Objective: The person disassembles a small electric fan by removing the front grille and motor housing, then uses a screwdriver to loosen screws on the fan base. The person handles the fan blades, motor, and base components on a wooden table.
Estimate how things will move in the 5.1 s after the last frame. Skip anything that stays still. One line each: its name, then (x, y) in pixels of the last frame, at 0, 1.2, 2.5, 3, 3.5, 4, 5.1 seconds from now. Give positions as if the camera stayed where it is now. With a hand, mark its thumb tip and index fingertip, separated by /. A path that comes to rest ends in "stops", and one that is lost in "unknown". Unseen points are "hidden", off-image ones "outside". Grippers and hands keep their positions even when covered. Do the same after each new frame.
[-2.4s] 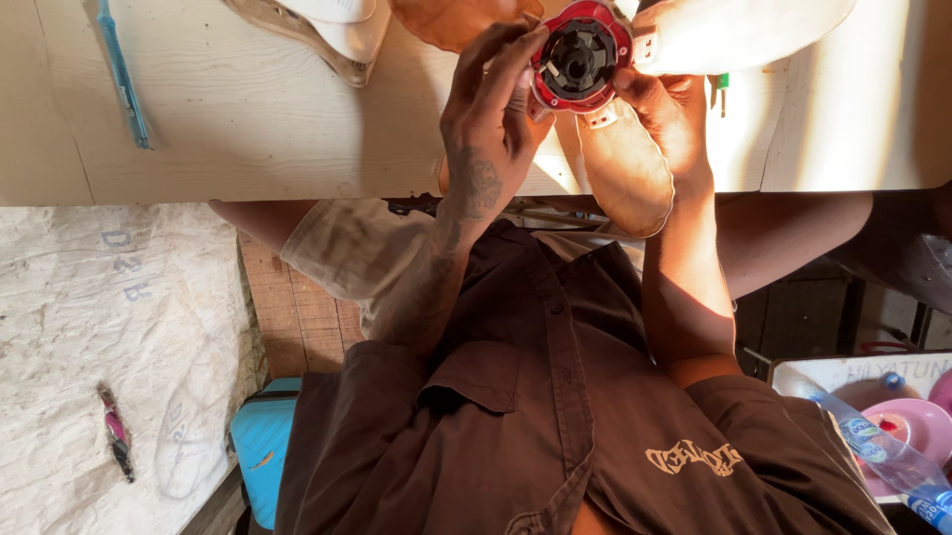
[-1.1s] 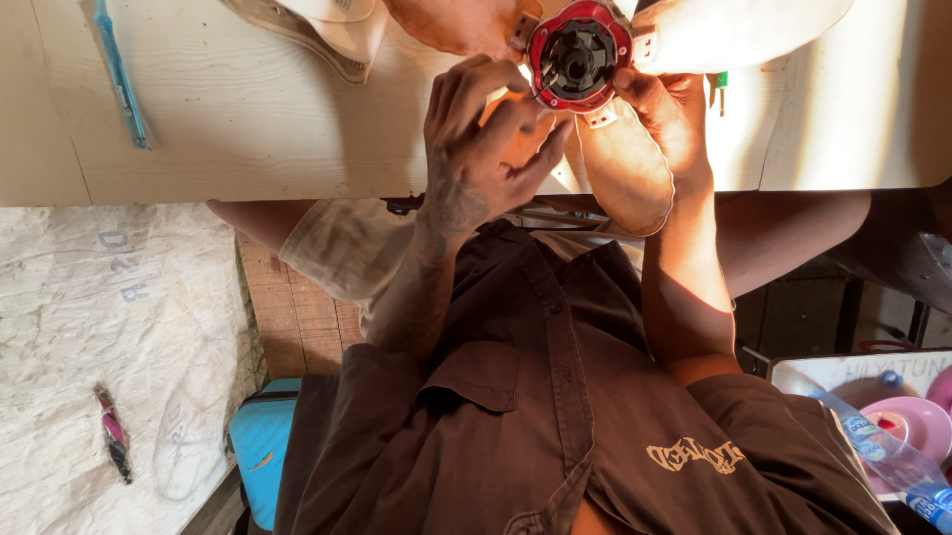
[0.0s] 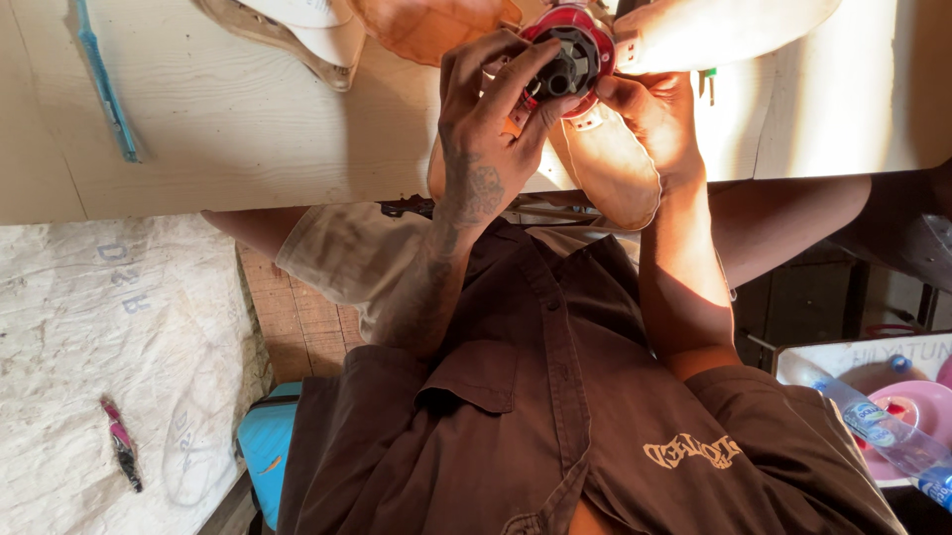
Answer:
red fan motor with orange blades: (567, 59) (566, 62) (588, 65) (585, 66) (588, 68) (593, 62) (593, 48)
left hand: (575, 105)/(550, 47) (576, 103)/(542, 50) (594, 116)/(582, 72) (592, 113)/(571, 75) (582, 116)/(533, 137) (580, 111)/(545, 81) (619, 96)/(567, 26)
right hand: (603, 87)/(601, 54) (606, 83)/(604, 43) (630, 90)/(614, 65) (625, 93)/(608, 67) (632, 77)/(616, 67) (639, 77)/(596, 52) (628, 68)/(601, 37)

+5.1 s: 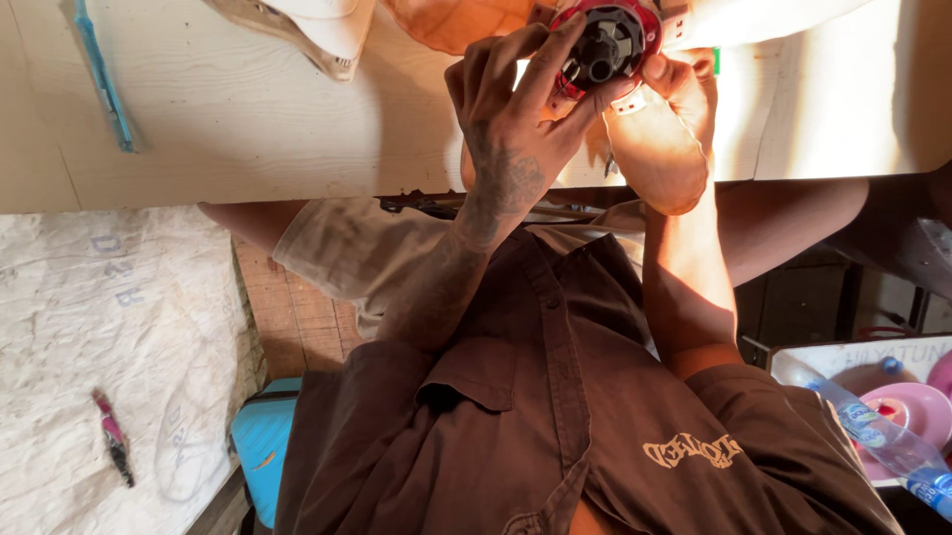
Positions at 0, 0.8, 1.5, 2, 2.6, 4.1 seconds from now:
red fan motor with orange blades: (604, 45) (614, 26) outside outside outside outside
black-handled screwdriver: hidden hidden (644, 127) (756, 123) (736, 112) (673, 145)
left hand: (629, 94)/(580, 22) (622, 62)/(594, 18) (584, 17)/outside (564, 18)/outside outside outside
right hand: (639, 65)/(612, 34) (657, 46)/(623, 32) (638, 51)/(621, 36) (751, 74)/(732, 86) (644, 146)/(675, 85) (659, 151)/(642, 87)

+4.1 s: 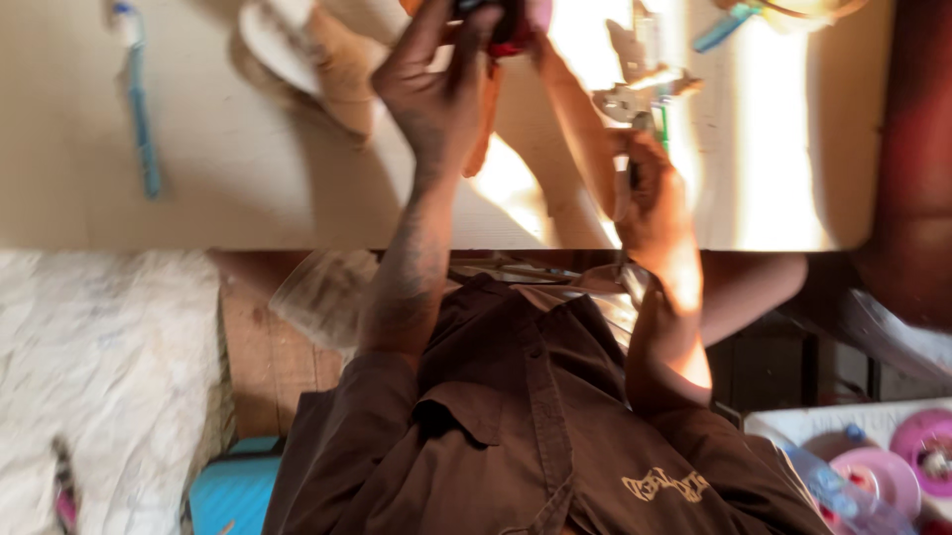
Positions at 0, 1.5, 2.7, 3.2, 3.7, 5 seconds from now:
red fan motor with orange blades: (509, 21) outside stops
cream fan clamp base with arm: (309, 52) (316, 12) (501, 38) (520, 12) (488, 28) (533, 12)
black-handled screwdriver: (634, 186) (582, 55) (588, 168) (606, 167) (694, 81) (650, 101)
left hand: (483, 18)/outside (392, 22)/outside (497, 30)/(518, 11) outside (519, 65)/(463, 1) (469, 73)/(387, 29)
right hand: (623, 191)/(606, 140) (534, 47)/outside (556, 119)/(547, 152) (608, 112)/(611, 72) (647, 81)/(676, 35) (702, 21)/(668, 37)

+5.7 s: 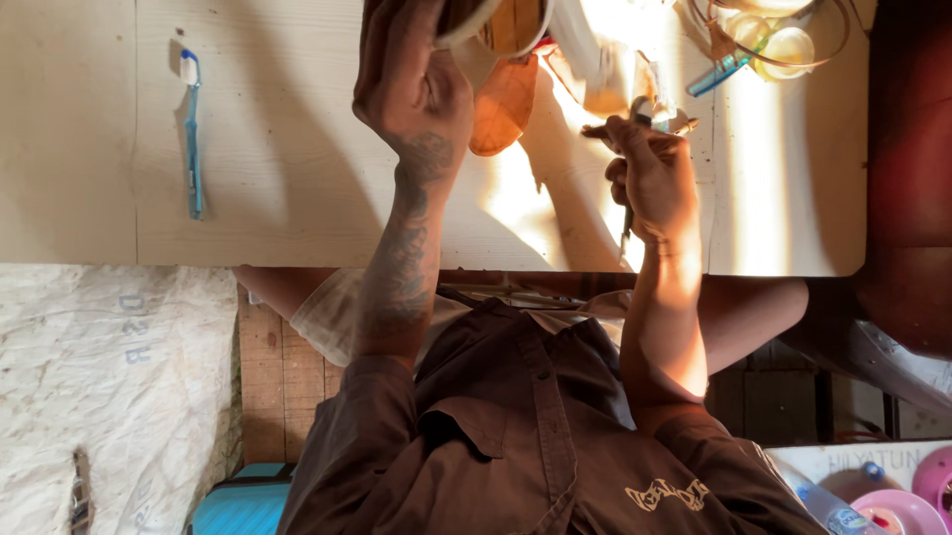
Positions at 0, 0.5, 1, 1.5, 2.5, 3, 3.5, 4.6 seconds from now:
cream fan clamp base with arm: (558, 33) (540, 44) (510, 56) (492, 106) (500, 119) (480, 98) (472, 105) (465, 111)
black-handled screwdriver: (635, 175) (673, 168) (642, 170) (656, 161) (649, 122) (695, 86) (612, 95) (605, 90)
left hand: (425, 28)/outside (410, 86)/(407, 66) (386, 126)/(389, 108) (359, 117)/(336, 99) (438, 62)/(429, 43) (551, 133)/(546, 97) (544, 141)/(545, 110) (532, 143)/(537, 113)
right hand: (620, 115)/(591, 137) (679, 102)/(666, 131) (633, 118)/(616, 118) (646, 120)/(623, 118) (614, 112)/(619, 170) (687, 85)/(756, 39) (637, 65)/(679, 25) (617, 50)/(634, 23)

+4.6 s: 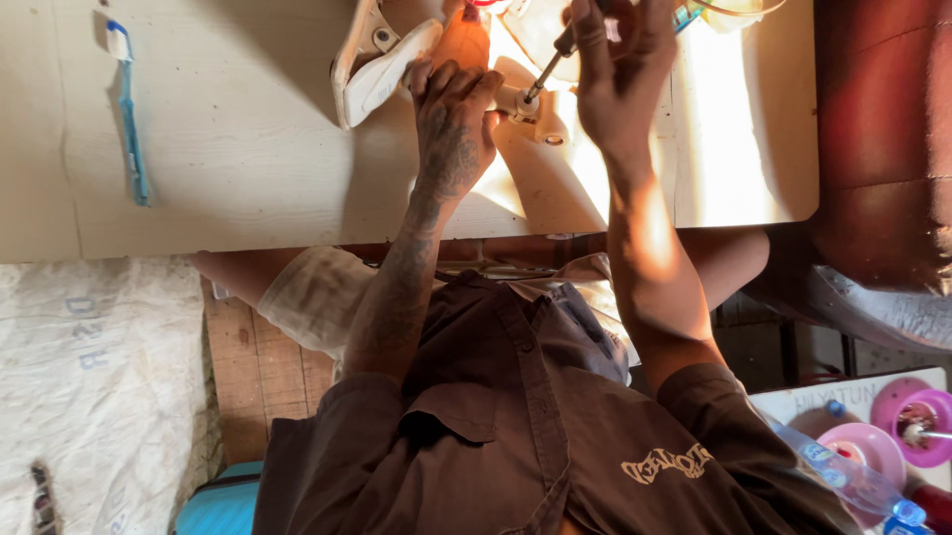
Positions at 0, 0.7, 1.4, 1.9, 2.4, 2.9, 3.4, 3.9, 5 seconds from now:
black-handled screwdriver: (570, 40) (564, 55) (567, 52) (570, 50) (579, 29) (584, 32) (591, 36) (569, 30) (554, 35)
left hand: (496, 108)/(498, 75) (495, 106)/(498, 76) (494, 101)/(499, 73) (503, 98)/(504, 66) (544, 97)/(533, 66) (547, 87)/(540, 75) (562, 89)/(577, 60) (548, 60)/(562, 59) (550, 70)/(542, 56)
right hand: outside (587, 24)/(605, 51) unknown

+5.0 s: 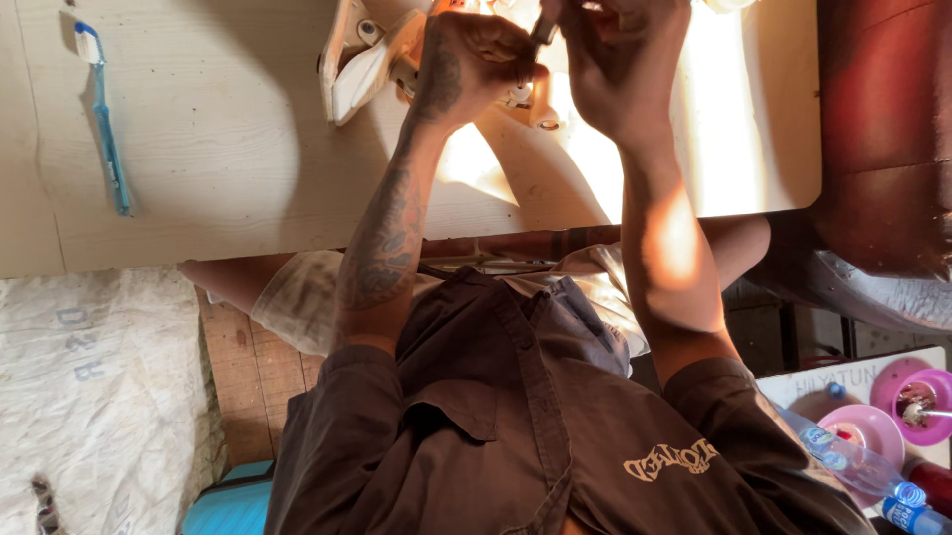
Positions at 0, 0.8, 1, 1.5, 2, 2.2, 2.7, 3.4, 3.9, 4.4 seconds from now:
right hand: outside outside outside outside outside outside outside outside (543, 0)/(557, 1) outside

